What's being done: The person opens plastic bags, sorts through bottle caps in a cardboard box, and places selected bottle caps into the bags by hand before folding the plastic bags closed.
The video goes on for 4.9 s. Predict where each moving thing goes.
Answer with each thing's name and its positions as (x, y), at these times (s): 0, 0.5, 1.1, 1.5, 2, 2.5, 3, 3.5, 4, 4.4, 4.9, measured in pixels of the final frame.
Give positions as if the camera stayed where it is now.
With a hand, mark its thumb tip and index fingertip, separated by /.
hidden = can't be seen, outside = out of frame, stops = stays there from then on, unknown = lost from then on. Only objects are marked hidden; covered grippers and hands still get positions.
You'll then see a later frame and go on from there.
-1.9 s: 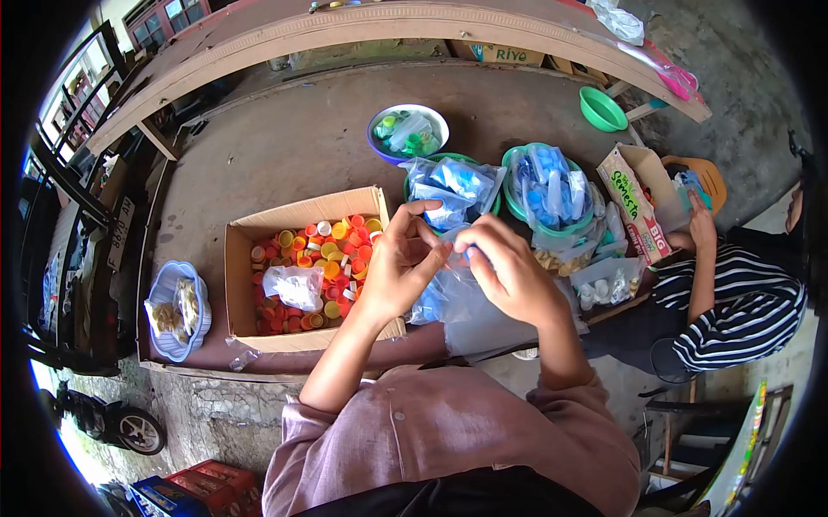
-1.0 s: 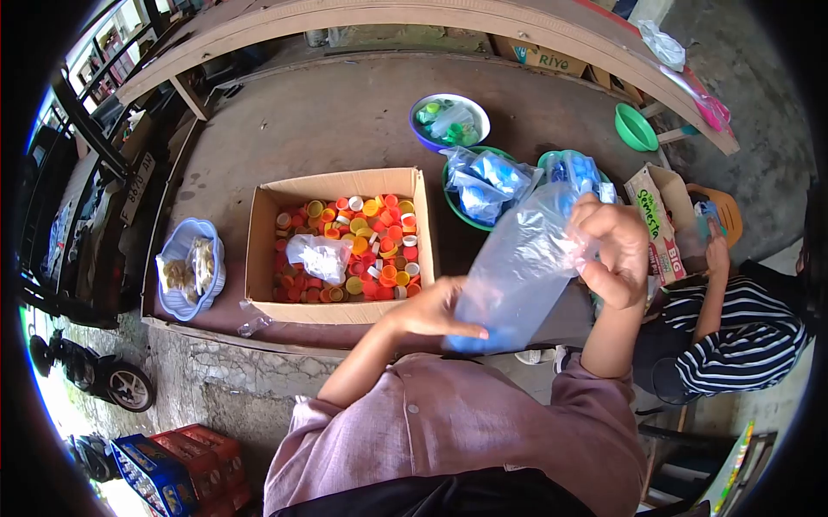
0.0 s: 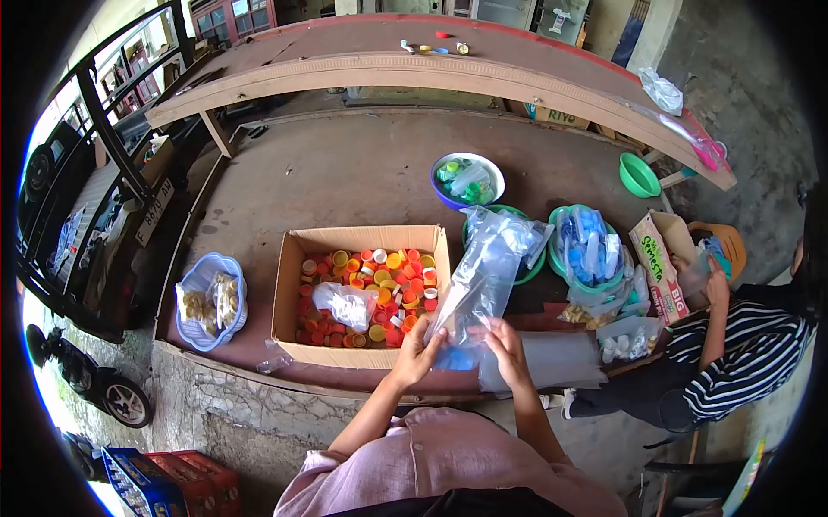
clear plastic bag of blue caps: (479, 295) (473, 254) (463, 294) (475, 282) (466, 300) (501, 329) (509, 343) (513, 328) (518, 325) (531, 349) (514, 369)
left hand: (444, 327)/(447, 327) (434, 286)/(435, 287) (437, 306)/(431, 304) (441, 298)/(439, 300) (446, 305)/(447, 310) (475, 340)/(463, 309) (487, 318)/(472, 281) (484, 301)/(487, 283) (502, 322)/(493, 289) (502, 358)/(500, 319) (492, 399)/(499, 387)
right hand: (489, 328)/(484, 324) (492, 288)/(481, 278) (481, 303)/(479, 299) (486, 300)/(483, 302) (491, 304)/(480, 310) (524, 347)/(527, 323) (521, 363)/(523, 337) (532, 355)/(529, 331) (540, 340)/(539, 315) (546, 367)/(548, 357) (530, 405)/(533, 393)

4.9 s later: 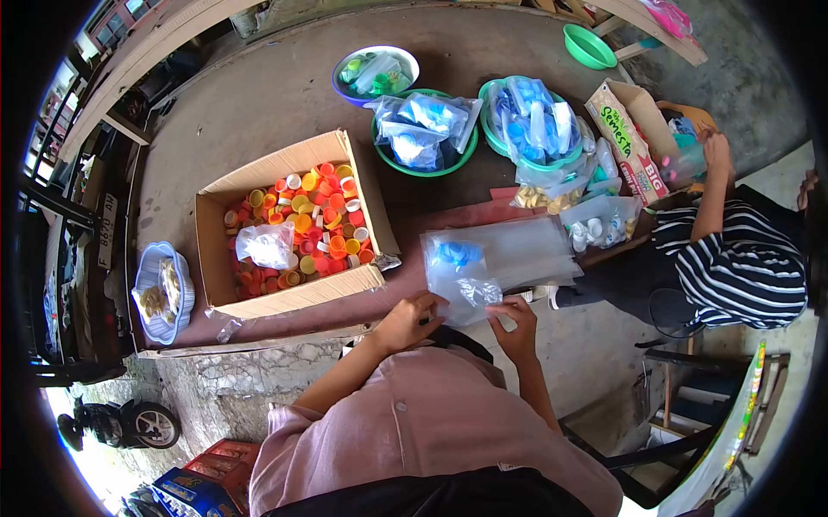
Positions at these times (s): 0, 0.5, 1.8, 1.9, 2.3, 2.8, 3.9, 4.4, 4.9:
clear plastic bag of blue caps: (461, 275) (459, 278) (454, 280) (453, 285) (454, 291) (456, 288) (460, 262) (530, 120) (532, 121)
left hand: (440, 316)/(445, 301) (432, 294)/(428, 285) (432, 301)/(433, 293) (433, 302)/(435, 289) (429, 295)/(430, 281) (435, 303)/(437, 289) (443, 250)/(441, 240) (401, 253)/(414, 241) (224, 305)/(227, 289)
right hand: (490, 316)/(490, 301) (492, 297)/(492, 292) (472, 311)/(474, 302) (473, 310)/(473, 301) (471, 301)/(473, 288) (473, 303)/(472, 297) (476, 253)/(478, 245) (532, 124)/(540, 125) (536, 129)/(550, 120)

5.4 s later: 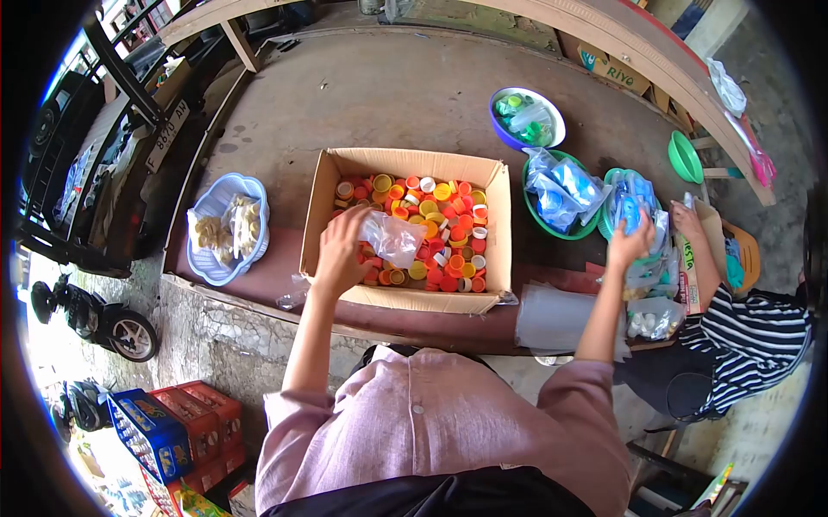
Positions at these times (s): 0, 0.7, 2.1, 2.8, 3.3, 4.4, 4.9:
clear plastic bag of yellow caps: (389, 238) (377, 163) (398, 169) (360, 216) (330, 216) (354, 227) (356, 224)
left hand: (369, 256)/(369, 206) (364, 214)/(383, 202) (391, 201)/(402, 185) (383, 224)/(358, 175) (348, 223)/(323, 187) (354, 226)/(334, 192) (353, 224)/(332, 192)
right hand: (623, 216)/(642, 207) (371, 101)/(369, 86) (413, 97)/(408, 89) (340, 177)/(335, 168) (413, 240)/(414, 238) (386, 215)/(388, 211) (413, 275)/(404, 268)

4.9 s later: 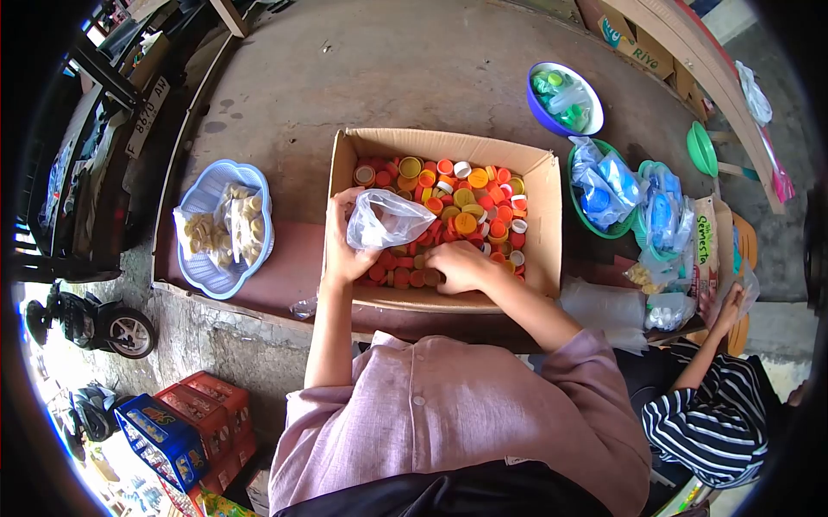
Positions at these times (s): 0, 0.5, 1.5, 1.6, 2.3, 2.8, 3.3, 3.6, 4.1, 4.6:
yellow bottle cap: hidden hidden (432, 244) (419, 227) hidden hidden hidden hidden hidden hidden
yellow bottle cap: hidden hidden hidden hidden hidden (444, 268) (444, 268) (446, 246) (449, 209) (375, 202)
right hand: (449, 277)/(439, 268) (400, 224)/(387, 201) (445, 245)/(446, 242) (434, 229)/(433, 225) (434, 263)/(436, 256) (449, 241)/(434, 215) (431, 179)/(428, 176) (432, 283)/(428, 274) (456, 201)/(461, 208) (442, 205)/(440, 206)

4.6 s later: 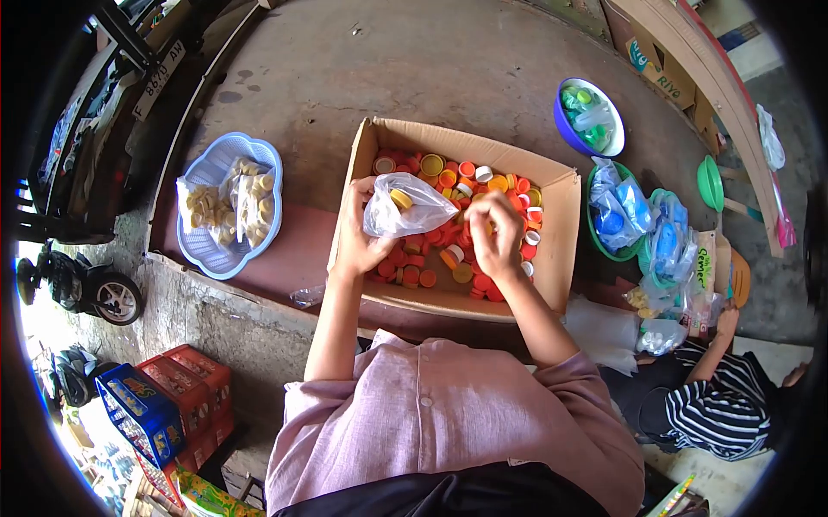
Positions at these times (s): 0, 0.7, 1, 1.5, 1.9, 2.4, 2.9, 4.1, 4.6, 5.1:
clear plastic bag of yellow caps: (405, 207) (407, 209) (407, 209) (408, 208) (409, 206) (403, 213) (405, 216) (393, 185) (400, 188) (401, 197)
yellow bottle cap: hidden hidden hidden hidden hidden hidden hidden (433, 283) (423, 252) (406, 201)
left hand: (399, 216)/(379, 180) (404, 222)/(385, 181) (401, 219)/(384, 182) (402, 221)/(386, 183) (403, 221)/(387, 184) (410, 230)/(390, 184) (412, 241)/(403, 195) (378, 198)/(369, 174) (395, 207)/(379, 177) (396, 219)/(384, 183)
right hand: (470, 211)/(468, 212) (438, 279)/(435, 268) (434, 274)/(434, 264) (471, 229)/(451, 234) (468, 228)/(463, 213) (437, 226)/(444, 195) (424, 224)/(417, 198) (451, 250)/(445, 238) (440, 293)/(443, 289) (431, 175)/(427, 164)

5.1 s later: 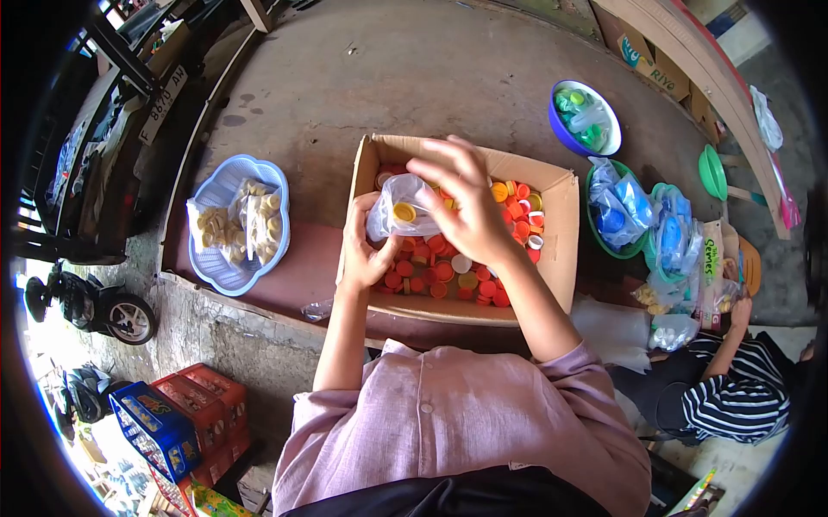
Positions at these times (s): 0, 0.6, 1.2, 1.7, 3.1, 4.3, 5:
clear plastic bag of yellow caps: (401, 209) (404, 206) (399, 211) (401, 203) (390, 196) (397, 196) (396, 201)
left hand: (398, 230)/(384, 197) (397, 226)/(384, 196) (400, 229)/(388, 199) (392, 219)/(380, 194) (379, 211)/(365, 187) (386, 216)/(372, 190) (390, 217)/(378, 192)
right hand: (425, 186)/(421, 176) (422, 279)/(419, 274) (422, 202)/(420, 186) (423, 254)/(431, 249) (377, 271)/(380, 273) (371, 254)/(376, 261) (424, 194)/(429, 177)

